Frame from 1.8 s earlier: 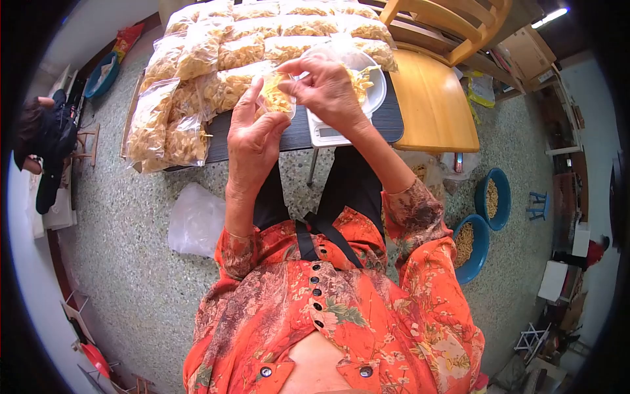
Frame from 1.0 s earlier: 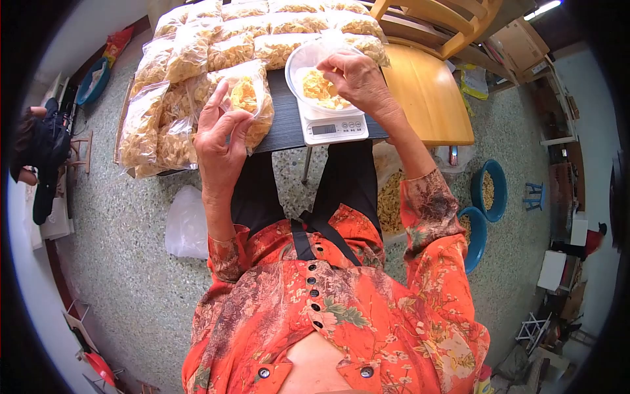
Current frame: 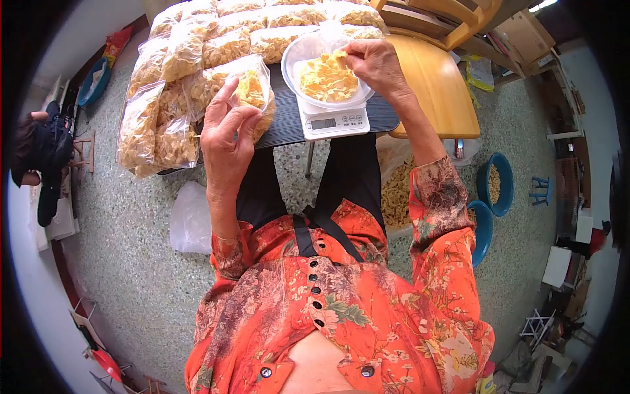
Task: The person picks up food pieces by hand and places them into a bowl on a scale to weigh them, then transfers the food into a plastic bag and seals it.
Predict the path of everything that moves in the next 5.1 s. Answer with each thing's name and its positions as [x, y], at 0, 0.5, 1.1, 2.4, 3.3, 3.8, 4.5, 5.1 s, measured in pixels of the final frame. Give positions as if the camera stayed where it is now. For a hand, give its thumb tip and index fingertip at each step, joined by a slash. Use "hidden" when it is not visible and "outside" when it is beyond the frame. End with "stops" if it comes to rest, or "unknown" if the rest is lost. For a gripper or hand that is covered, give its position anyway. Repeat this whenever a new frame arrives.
handful of yellow food pieces: [341, 56] [326, 40] [241, 92] hidden hidden hidden hidden hidden
right hand: [342, 58]/[340, 54] [322, 45]/[319, 46] [261, 108]/[258, 107] [316, 74]/[315, 70] [258, 79]/[256, 76] [265, 100]/[255, 99] [340, 68]/[335, 60] [323, 91]/[320, 71]

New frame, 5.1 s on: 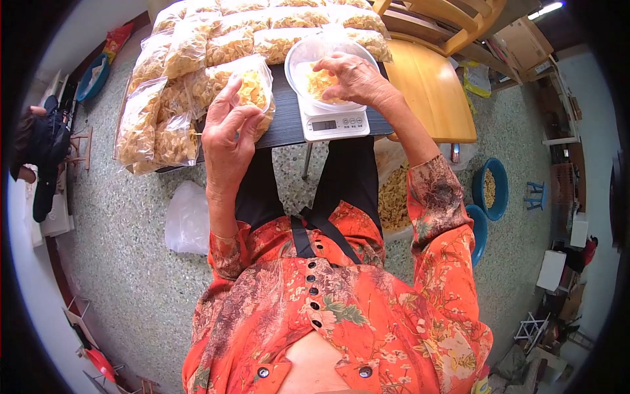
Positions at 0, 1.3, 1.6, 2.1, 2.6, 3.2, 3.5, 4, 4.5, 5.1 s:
handful of yellow food pieces: hidden [275, 57] [246, 96] hidden hidden hidden hidden hidden hidden hidden
handful of yellow food pieces: hidden hidden hidden hidden hidden [349, 46] [306, 49] [239, 91] hidden hidden
right hand: [325, 93]/[322, 73] [280, 51]/[273, 56] [249, 95]/[237, 80] [258, 98]/[249, 95] [333, 93]/[328, 75] [343, 50]/[344, 45] [307, 47]/[303, 46] [248, 110]/[244, 100] [323, 60]/[320, 52] [330, 69]/[325, 57]

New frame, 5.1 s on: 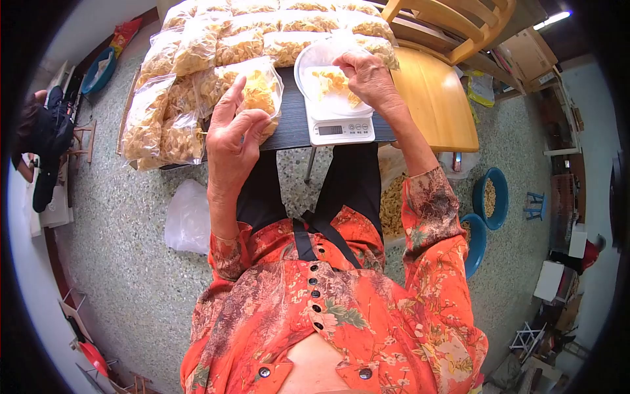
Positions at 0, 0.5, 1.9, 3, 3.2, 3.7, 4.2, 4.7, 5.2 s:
clear plastic bag of yellow food pieces: [260, 98] hidden [248, 118] [274, 99] [274, 96] [267, 98] [266, 102] [264, 118] [267, 104]
handful of yellow food pieces: hidden hidden hidden hidden [339, 85] [347, 67] [273, 80] hidden hidden
right hand: [339, 74]/[335, 62] [326, 82]/[327, 73] [267, 101]/[245, 100] [341, 89]/[342, 72] [337, 93]/[338, 76] [350, 62]/[347, 62] [275, 76]/[272, 68] [266, 103]/[258, 102] [334, 84]/[320, 70]

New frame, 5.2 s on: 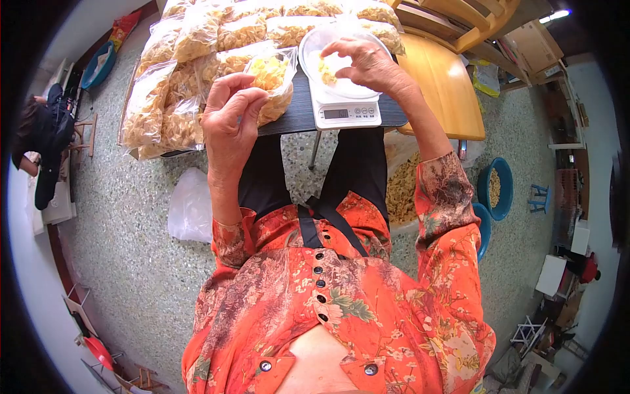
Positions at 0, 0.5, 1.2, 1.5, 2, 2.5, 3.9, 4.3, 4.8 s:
clear plastic bag of yellow food pieces: [271, 85] [272, 82] [268, 83] [266, 85] [261, 83] [262, 87] [249, 87] [250, 91] [247, 93]
handful of yellow food pieces: [327, 73] [328, 72] [352, 28] [278, 60] hidden hidden hidden hidden hidden
left hand: [261, 99]/[262, 92] [263, 98]/[262, 92] [261, 99]/[259, 93] [260, 101]/[259, 94] [252, 100]/[250, 93] [244, 98]/[243, 92] [249, 76]/[242, 71] [241, 78]/[233, 74] [245, 74]/[242, 64]
right hand: [340, 67]/[325, 52] [337, 76]/[319, 66] [349, 31]/[345, 27] [280, 61]/[278, 48] [316, 36]/[303, 26] [271, 51]/[284, 53] [264, 72]/[265, 52] [266, 88]/[268, 68] [257, 78]/[258, 59]

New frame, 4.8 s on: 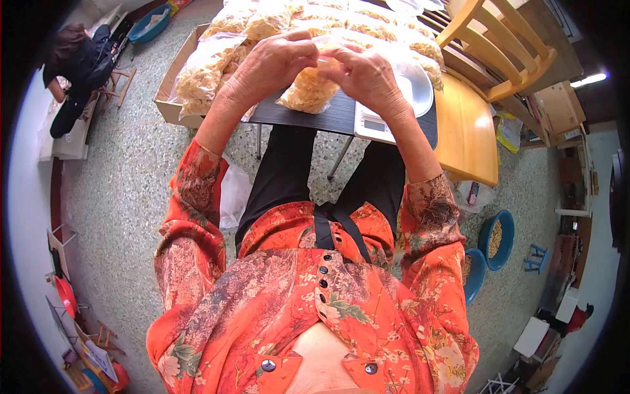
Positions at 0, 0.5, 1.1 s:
clear plastic bag of yellow food pieces: [310, 83] [330, 64] [325, 81]
left hand: [314, 67]/[314, 57] [339, 108]/[331, 61] [340, 118]/[335, 85]
right hand: [322, 74]/[327, 58] [338, 42]/[351, 39] [336, 92]/[343, 85]

